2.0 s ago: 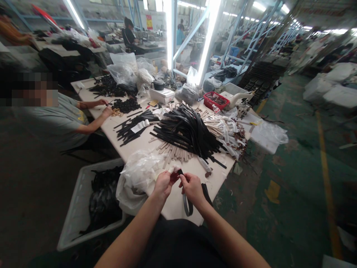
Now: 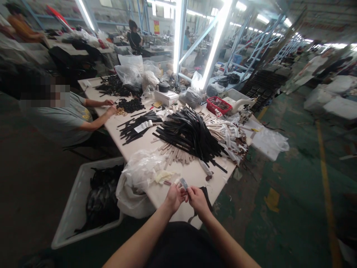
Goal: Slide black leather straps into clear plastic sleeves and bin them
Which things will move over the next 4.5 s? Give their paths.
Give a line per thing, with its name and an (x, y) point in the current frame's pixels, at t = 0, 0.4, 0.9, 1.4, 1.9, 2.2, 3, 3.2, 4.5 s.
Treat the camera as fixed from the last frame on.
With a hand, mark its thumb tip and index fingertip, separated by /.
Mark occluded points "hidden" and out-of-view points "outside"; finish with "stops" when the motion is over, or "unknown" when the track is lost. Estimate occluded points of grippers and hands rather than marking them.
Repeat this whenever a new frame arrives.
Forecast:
black leather strap: (191, 199) (191, 195) (187, 198) (190, 197) (196, 198) (195, 195) (190, 195) (186, 190) (182, 198)
clear plastic sleeve: (182, 182) (179, 170) (173, 176) (179, 178) (189, 179) (189, 182) (188, 190) (186, 188) (182, 203)
left hand: (183, 182)/(187, 184) (187, 178)/(190, 183) (184, 181)/(186, 183) (183, 177)/(186, 180) (198, 188)/(201, 193) (198, 194)/(201, 198) (189, 184)/(192, 187) (186, 174)/(187, 176) (182, 155)/(183, 163)
right hand: (187, 186)/(186, 197) (188, 189)/(188, 199) (185, 196)/(184, 204) (192, 203)/(189, 211) (198, 204)/(196, 213) (197, 200)/(195, 209) (194, 210)/(195, 218) (192, 211)/(193, 217) (187, 168)/(183, 163)

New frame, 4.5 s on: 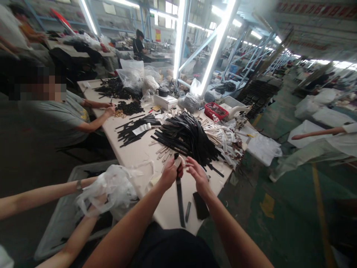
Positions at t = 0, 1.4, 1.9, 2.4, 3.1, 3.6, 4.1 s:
black leather strap: (180, 199) (188, 180) (163, 166) (165, 182) (102, 172) (92, 182) hidden
clear plastic sleeve: (181, 204) (181, 189) (161, 174) (165, 182) (102, 172) (92, 182) hidden
left hand: (181, 157)/(182, 164) (165, 215)/(163, 212) (165, 201)/(165, 193) (171, 193)/(173, 190) (109, 190)/(105, 183) (98, 193)/(90, 195) (142, 182)/(142, 176)
right hand: (185, 169)/(182, 165) (214, 138)/(214, 139) (182, 170)/(182, 167) (173, 210)/(169, 209) (186, 213)/(186, 216) (184, 210)/(184, 214) (183, 155)/(184, 153)

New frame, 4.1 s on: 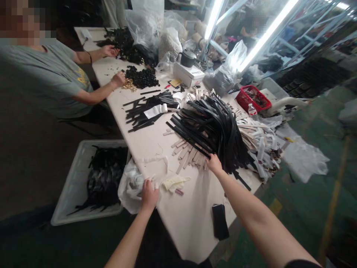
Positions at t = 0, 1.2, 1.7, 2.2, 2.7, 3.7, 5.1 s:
black leather strap: (192, 143) (201, 196) (215, 220) (228, 241) (225, 231) (213, 228) (203, 248)
clear plastic sleeve: (148, 181) (188, 188) (193, 202) (198, 208) (204, 216) (202, 217) (207, 208)
left hand: (154, 186)/(154, 178) (182, 184)/(182, 183) (184, 189)/(180, 180) (179, 173)/(179, 168) (168, 159)/(167, 152) (203, 215)/(205, 210) (212, 202)/(211, 199)
right hand: (209, 159)/(210, 156) (197, 203)/(197, 209) (210, 229)/(210, 230) (224, 257)/(221, 257) (224, 249)/(223, 250) (207, 227)/(203, 236) outside/(230, 267)

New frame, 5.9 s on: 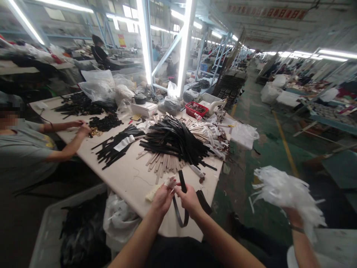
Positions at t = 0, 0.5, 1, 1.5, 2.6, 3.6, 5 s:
black leather strap: (181, 221) (186, 226) (186, 221) (177, 221) (178, 212) (183, 205) (180, 196)
clear plastic sleeve: (170, 183) (167, 187) (171, 184) (163, 180) (165, 196) (167, 190) (171, 186)
left hand: (171, 181)/(172, 178) (169, 185)/(170, 184) (174, 186)/(175, 186) (170, 189)/(174, 193) (165, 195)/(173, 196) (180, 193)/(187, 198) (180, 193)/(187, 197)
right hand: (176, 187)/(177, 188) (182, 189)/(178, 196) (178, 195)/(177, 205) (174, 197)/(174, 206) (176, 211)/(178, 216) (184, 207)/(185, 215) (184, 211)/(185, 219)

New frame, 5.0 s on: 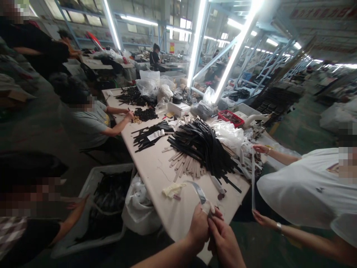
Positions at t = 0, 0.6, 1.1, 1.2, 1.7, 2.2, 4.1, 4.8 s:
black leather strap: (204, 203) (196, 204) (209, 200) (208, 199) (203, 200) (202, 172) (172, 166) (172, 166)
clear plastic sleeve: (196, 188) (193, 197) (209, 200) (207, 204) (203, 203) (201, 177) (172, 166) (172, 166)
left hand: (206, 199)/(212, 207) (187, 186)/(193, 187) (213, 215)/(213, 219) (203, 200)/(206, 195) (204, 178)/(205, 185) (202, 177)/(204, 185) (172, 191)/(171, 188) (140, 195)/(139, 194)
right hand: (208, 220)/(205, 229) (206, 232)/(204, 240) (208, 173)/(202, 174) (205, 175)/(202, 178) (204, 181)/(201, 176) (208, 146)/(202, 151) (198, 164)/(199, 161) (196, 162)/(198, 161)

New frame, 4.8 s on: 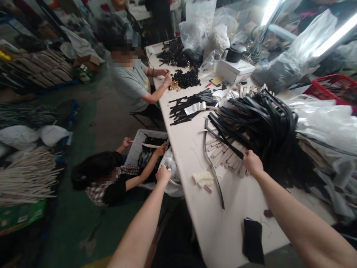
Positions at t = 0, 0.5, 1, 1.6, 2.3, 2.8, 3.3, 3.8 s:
black leather strap: (234, 150) (237, 160) (313, 238) (276, 250) (240, 242) (238, 243) (241, 255) (242, 266)
clear plastic sleeve: (167, 165) (179, 167) (254, 191) (251, 222) (224, 190) (221, 192) (231, 207) (233, 199)
left hand: (170, 172)/(169, 170) (186, 166)/(188, 163) (271, 206)/(264, 177) (261, 232)/(260, 226) (226, 186)/(231, 188) (226, 188)/(227, 189) (241, 213)/(241, 210) (240, 225)/(244, 226)
right hand: (244, 156)/(247, 155) (239, 156)/(234, 153) (309, 250)/(286, 225) (255, 228)/(248, 233) outside outside outside/(238, 266) (242, 260)/(232, 262)

